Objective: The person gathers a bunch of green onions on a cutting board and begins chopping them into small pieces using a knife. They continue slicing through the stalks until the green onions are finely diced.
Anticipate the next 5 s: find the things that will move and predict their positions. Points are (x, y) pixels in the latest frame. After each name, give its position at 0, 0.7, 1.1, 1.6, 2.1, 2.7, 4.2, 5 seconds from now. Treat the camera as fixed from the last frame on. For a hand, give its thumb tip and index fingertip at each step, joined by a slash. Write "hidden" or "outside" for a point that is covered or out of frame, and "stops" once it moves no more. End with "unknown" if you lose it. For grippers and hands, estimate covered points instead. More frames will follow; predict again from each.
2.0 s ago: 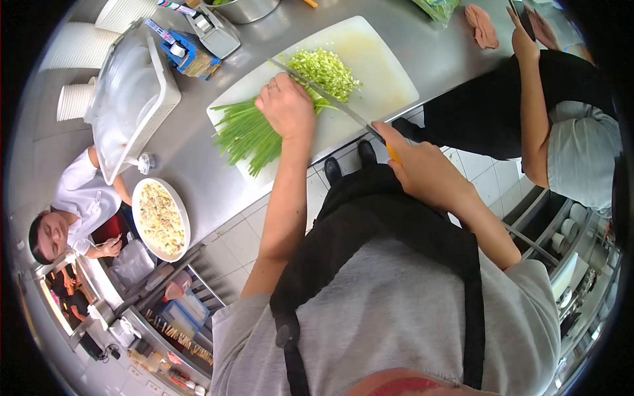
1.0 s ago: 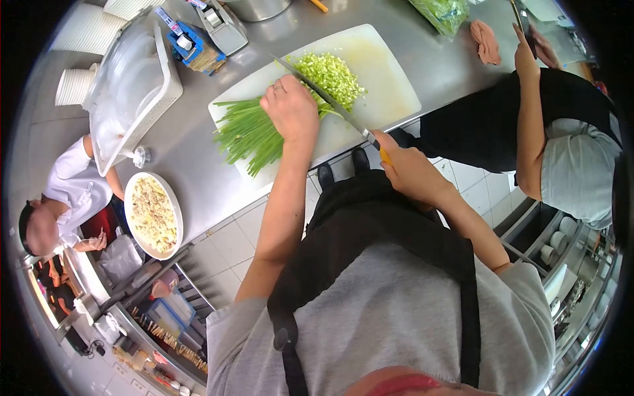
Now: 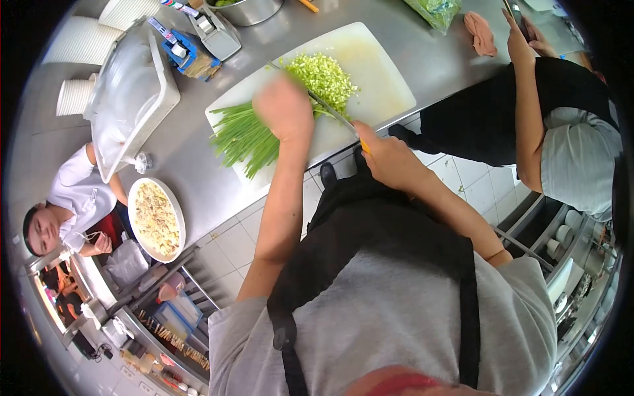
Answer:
yellow-handled kitchen knife: (328, 108) (352, 99) (351, 100) (347, 112) (356, 107) (362, 101) (339, 114) (340, 111)
bunch of green onions: (263, 127) (272, 120) (273, 124) (266, 121) (266, 123) (266, 123) (269, 124) (274, 116)
left hand: (293, 84)/(288, 83) (278, 59)/(279, 56) (295, 93)/(277, 82) (298, 124)/(275, 76) (309, 121)/(302, 75) (330, 103)/(330, 99) (297, 124)/(278, 82) (313, 115)/(276, 71)
right hand: (368, 150)/(358, 120) (389, 149)/(381, 116) (390, 155)/(385, 120) (387, 165)/(381, 129) (393, 164)/(389, 125) (398, 158)/(396, 122) (379, 164)/(373, 132) (378, 162)/(372, 128)

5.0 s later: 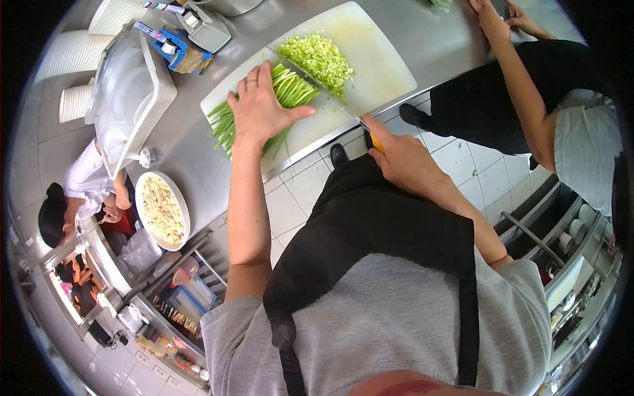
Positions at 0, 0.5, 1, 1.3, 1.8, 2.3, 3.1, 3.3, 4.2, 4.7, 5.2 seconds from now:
left hand: (306, 102)/(264, 60) (277, 75)/(267, 72) (275, 75)/(271, 74) stops
right hand: (375, 149)/(368, 114) (373, 149)/(366, 111) (381, 151)/(373, 116) (387, 158)/(378, 121) (384, 151)/(375, 109) (378, 153)/(366, 116) (388, 154)/(376, 116) (385, 160)/(375, 120) (387, 158)/(374, 127) (384, 149)/(370, 126) (370, 135)/(364, 119)

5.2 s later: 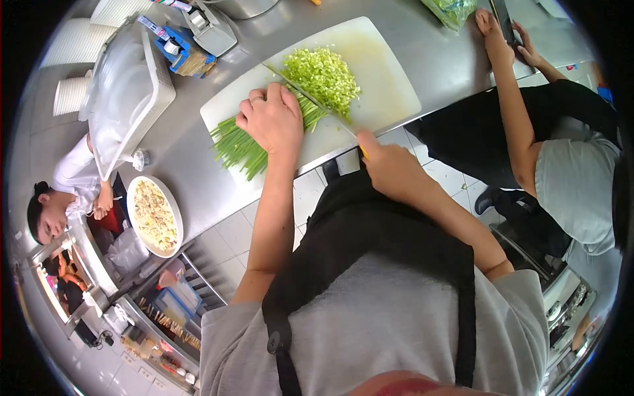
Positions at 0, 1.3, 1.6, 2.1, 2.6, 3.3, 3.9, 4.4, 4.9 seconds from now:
yellow-handled kitchen knife: (328, 111) (324, 109) (339, 128) (326, 116) (332, 125) (320, 112) (318, 114) (328, 109) (319, 117)
left hand: (283, 87)/(279, 88) (280, 87)/(275, 88) (282, 87)/(277, 89) (282, 88)/(276, 88) (279, 89)/(274, 89) (280, 90)/(274, 90) (317, 135)/(266, 82) (294, 118)/(256, 80) (299, 121)/(261, 81)
right hand: (372, 157)/(367, 140) (363, 151)/(360, 129) (392, 181)/(386, 164) (377, 165)/(369, 150) (395, 181)/(388, 162) (362, 151)/(358, 135) (361, 151)/(355, 138) (369, 152)/(364, 135) (363, 159)/(358, 146)

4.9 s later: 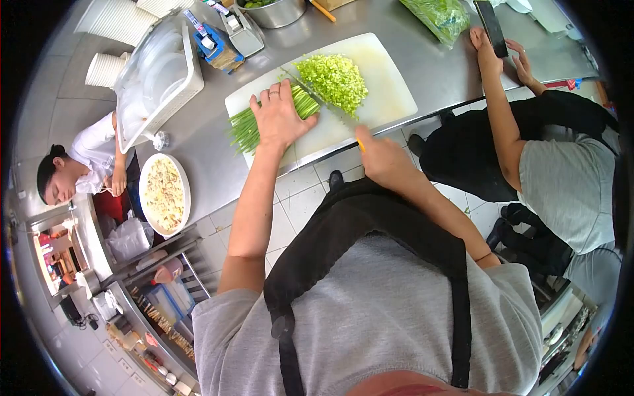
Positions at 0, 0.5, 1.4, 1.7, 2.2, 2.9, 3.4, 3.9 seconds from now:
left hand: (313, 114)/(284, 76) (318, 111)/(281, 75) (290, 89)/(286, 87) stops
right hand: (367, 148)/(364, 137) (369, 147)/(365, 137) (391, 165)/(383, 150) (383, 158)/(374, 143) (362, 144)/(361, 128) (388, 167)/(389, 155) (361, 148)/(359, 132) (355, 138)/(356, 122)

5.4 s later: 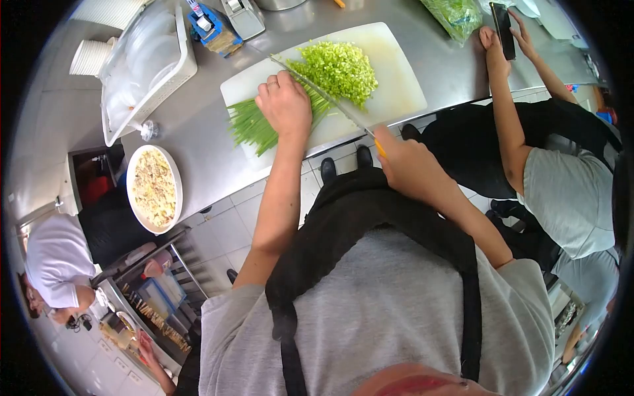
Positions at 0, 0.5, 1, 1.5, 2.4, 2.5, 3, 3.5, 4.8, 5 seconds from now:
yellow-handled kitchen knife: (339, 106) (337, 108) (327, 102) (339, 105) (340, 92) (338, 98) (331, 96) (327, 91) (330, 95) (331, 95)
bunch of green onions: (274, 112) (274, 112) (276, 115) (270, 107) (272, 105) (274, 104) (270, 100) (270, 100) (274, 104) (275, 103)
left hand: (292, 78)/(289, 78) (293, 79)/(289, 78) (319, 107)/(282, 69) (307, 106)/(277, 71) (313, 110)/(287, 73) (314, 112)/(290, 73) (310, 105)/(283, 62) (310, 114)/(277, 63) (317, 93)/(281, 58) (286, 70)/(278, 66)
right hand: (384, 152)/(381, 137) (385, 153)/(377, 138) (368, 138)/(363, 126) (375, 139)/(374, 126) (398, 127)/(398, 114) (379, 138)/(378, 125) (364, 133)/(367, 119) (361, 134)/(365, 120) stops

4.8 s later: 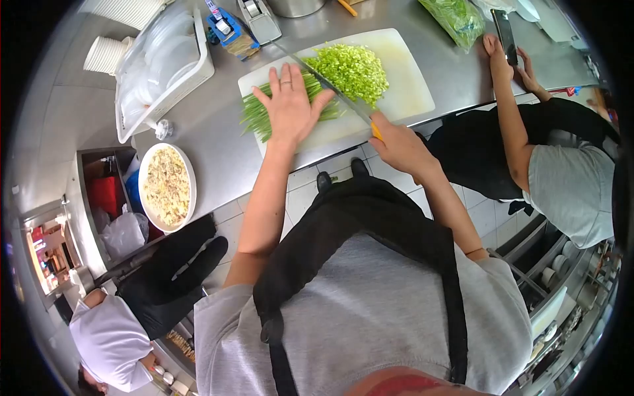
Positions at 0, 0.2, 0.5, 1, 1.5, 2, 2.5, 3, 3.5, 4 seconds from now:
yellow-handled kitchen knife: (343, 98) (343, 99) (353, 103) (345, 108) (340, 102) (339, 107) (327, 96) (330, 99) (344, 100) (350, 101)
left hand: (330, 97)/(297, 63) (301, 75)/(293, 71) (300, 78)/(296, 78) (302, 78)/(298, 81) (302, 80)/(297, 80) (303, 81)/(299, 80) (303, 79)/(297, 79) (324, 123)/(298, 73) (328, 112)/(299, 62) (334, 116)/(299, 61)
right hand: (374, 138)/(377, 121) (373, 138)/(375, 120) (385, 153)/(385, 130) (378, 159)/(380, 140) (373, 148)/(376, 133) (375, 159)/(379, 145) (358, 139)/(362, 127) (362, 138)/(360, 126) (374, 138)/(376, 127) (377, 142)/(381, 130)

